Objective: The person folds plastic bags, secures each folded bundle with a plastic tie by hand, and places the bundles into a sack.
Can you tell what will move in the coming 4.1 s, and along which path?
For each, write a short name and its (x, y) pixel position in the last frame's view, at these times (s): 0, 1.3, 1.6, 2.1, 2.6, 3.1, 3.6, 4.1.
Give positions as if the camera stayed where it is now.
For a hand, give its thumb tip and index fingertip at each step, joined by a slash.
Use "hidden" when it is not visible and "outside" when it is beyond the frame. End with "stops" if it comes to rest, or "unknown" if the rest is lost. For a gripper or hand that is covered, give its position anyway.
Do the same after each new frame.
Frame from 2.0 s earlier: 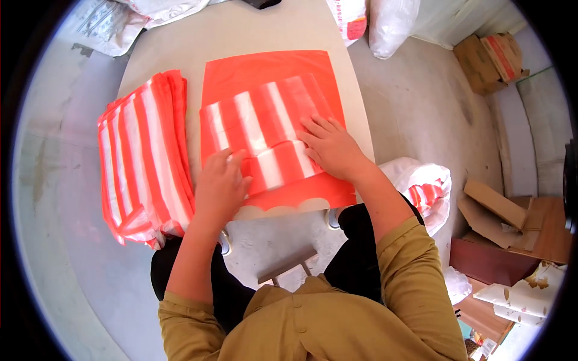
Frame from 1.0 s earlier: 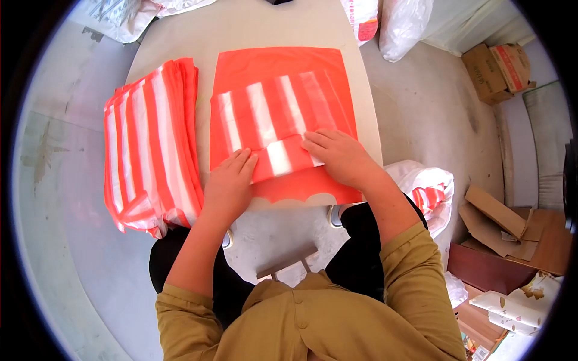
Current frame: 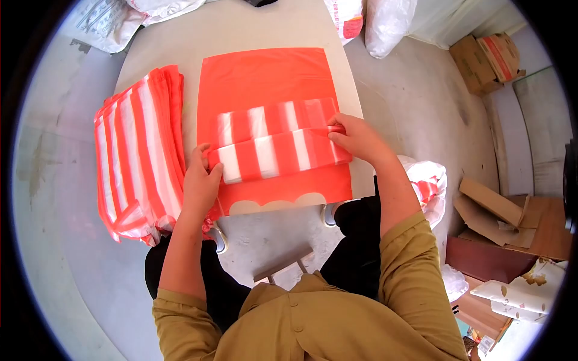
folded red-and-white striped plastic bag bundle: (278, 142) (276, 138) (276, 136) (278, 148) (281, 160) (277, 161) (273, 145) (283, 145)
thin translucent plastic tie: hidden hidden hidden hidden hidden hidden (213, 191) (222, 180)
left hand: (218, 165)/(208, 147) (231, 177)/(240, 151) (232, 174)/(244, 148) (233, 178)/(235, 164) (241, 169)/(237, 141) (252, 181)/(256, 149) (197, 167)/(200, 150) (204, 178)/(202, 178)
right hand: (334, 134)/(334, 127) (290, 172)/(277, 143) (293, 169)/(277, 143) (329, 163)/(319, 152) (331, 148)/(325, 125) (297, 175)/(277, 150) (304, 157)/(283, 136) (256, 184)/(248, 156)

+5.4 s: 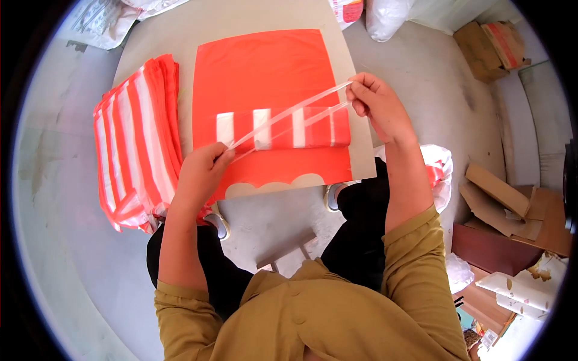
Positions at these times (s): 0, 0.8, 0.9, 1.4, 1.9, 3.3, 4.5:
thin translucent plastic tie: (291, 110) (385, 131) (385, 133) (495, 111) (409, 186) (371, 146) (364, 130)
left hand: (229, 153)/(223, 161) (268, 242)/(261, 244) (259, 237)/(253, 239) (205, 241)/(202, 239) (209, 248)/(204, 245) (289, 210)/(295, 222) (232, 234)/(236, 249)
right hand: (351, 82)/(347, 88) (454, 91)/(450, 88) (464, 94)/(461, 90) (485, 110)/(484, 104) (477, 116)/(478, 114) (427, 99)/(432, 86) (448, 95)/(444, 107)

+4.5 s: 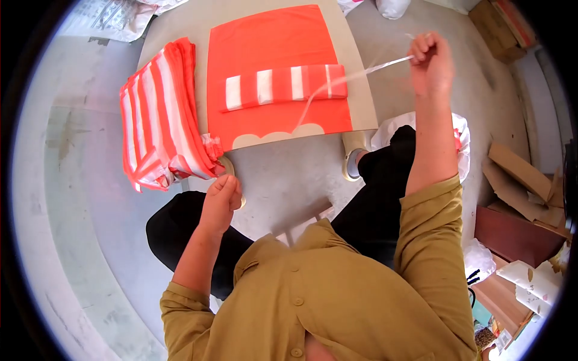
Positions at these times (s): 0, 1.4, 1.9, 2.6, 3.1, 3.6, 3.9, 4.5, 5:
folded red-and-white striped plastic bag bundle: (283, 86) (283, 86) (288, 85) (272, 77) (259, 82) (254, 96) stops
thin translucent plastic tie: (352, 76) (305, 53) (379, 29) (317, 55) (280, 76) (276, 83) (263, 66) (262, 75) (270, 79)
left hand: (233, 177)/(236, 193) (260, 114)/(261, 98) (272, 93)/(280, 78) (262, 82)/(270, 70) (252, 81)/(258, 75) (231, 91)/(227, 85) (226, 86)/(228, 79) (187, 79)/(192, 72) (186, 101)/(181, 102)
right hand: (428, 34)/(427, 46) (315, 53)/(313, 65) (385, 16)/(366, 14) (321, 38)/(315, 43) (272, 84)/(269, 82) (287, 80)/(299, 84) (271, 52)/(269, 63) (262, 67)/(268, 73) (300, 84)/(310, 85)

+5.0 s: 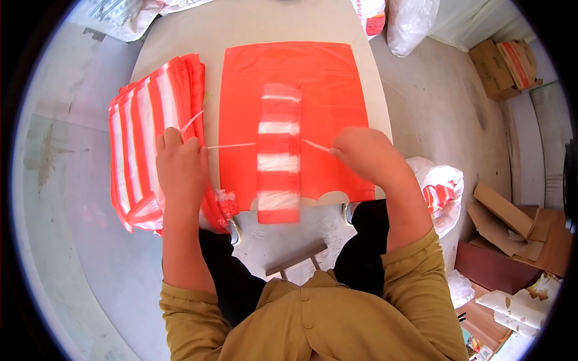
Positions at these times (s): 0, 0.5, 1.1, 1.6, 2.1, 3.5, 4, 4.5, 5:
thin translucent plastic tie: (307, 142) (285, 135) (273, 141) (282, 140) (287, 136) (272, 132) (274, 138) (275, 137) (281, 145)
left hand: (200, 149)/(193, 149) (249, 155)/(246, 157) (266, 142)/(270, 129) (261, 138)/(261, 134) (268, 142)/(266, 140) (282, 140)/(282, 141) (281, 142)/(279, 141) (278, 139)/(278, 138) (274, 139)/(272, 140)
right hand: (336, 151)/(344, 151) (288, 138)/(283, 140) (279, 146)/(273, 141) (282, 139)/(281, 137) (295, 136)/(295, 129) (296, 143)/(296, 136) (289, 141)/(285, 132) (289, 144)/(286, 140) (311, 153)/(307, 150)

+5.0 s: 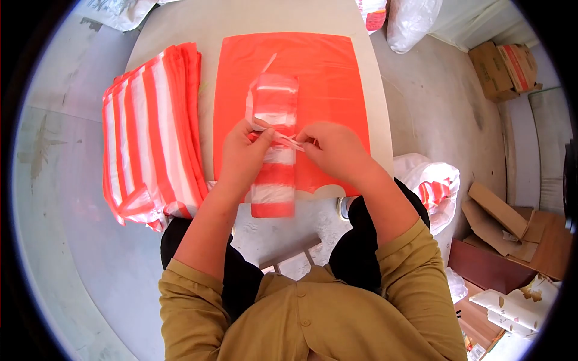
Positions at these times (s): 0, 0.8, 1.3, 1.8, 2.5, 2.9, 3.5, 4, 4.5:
thin translucent plastic tie: (278, 135) (277, 132) (277, 134) (276, 131) (273, 129) (287, 119) (286, 126) (282, 121) (276, 126)
left hand: (271, 130)/(269, 131) (263, 123)/(268, 128) (258, 123)/(261, 128) (253, 123)/(257, 126) (273, 134)/(272, 134) (279, 125)/(281, 115) (278, 134)/(276, 132) (279, 130)/(277, 134) (280, 138)/(278, 138)
right hand: (309, 145)/(305, 142) (304, 147)/(304, 143) (316, 141)/(320, 143) (315, 139)/(321, 141) (285, 129)/(282, 130) (287, 132)/(282, 130) (289, 127)/(287, 128) (288, 137)/(285, 129) (288, 133)/(284, 129)

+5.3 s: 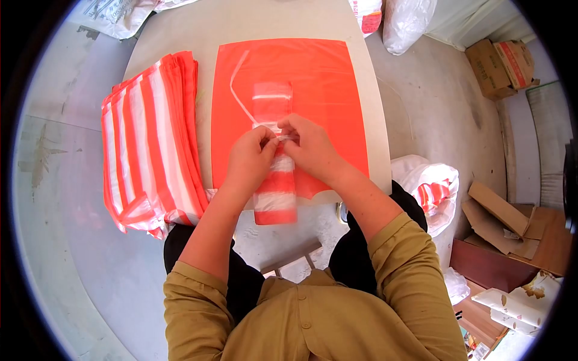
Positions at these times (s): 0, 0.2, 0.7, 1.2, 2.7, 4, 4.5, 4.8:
folded red-and-white striped plastic bag bundle: (275, 153) (275, 154) (276, 153) (275, 152) (278, 156) (289, 158) (460, 196) (420, 201)
thin translucent plastic tie: (275, 134) (276, 135) (280, 137) (279, 139) (283, 146) (287, 152) (458, 196) (422, 200)
left hand: (275, 141)/(273, 144) (275, 140)/(273, 143) (274, 140)/(272, 143) (263, 136)/(259, 138) (269, 138)/(263, 140) (255, 147)/(258, 119) (291, 184)/(287, 155) (292, 185)/(285, 156)
right hand: (286, 141)/(282, 126) (287, 140)/(281, 126) (296, 141)/(291, 124) (299, 142)/(295, 132) (307, 168)/(314, 169) (304, 162)/(301, 132) (464, 203)/(463, 191) (408, 209)/(412, 206)

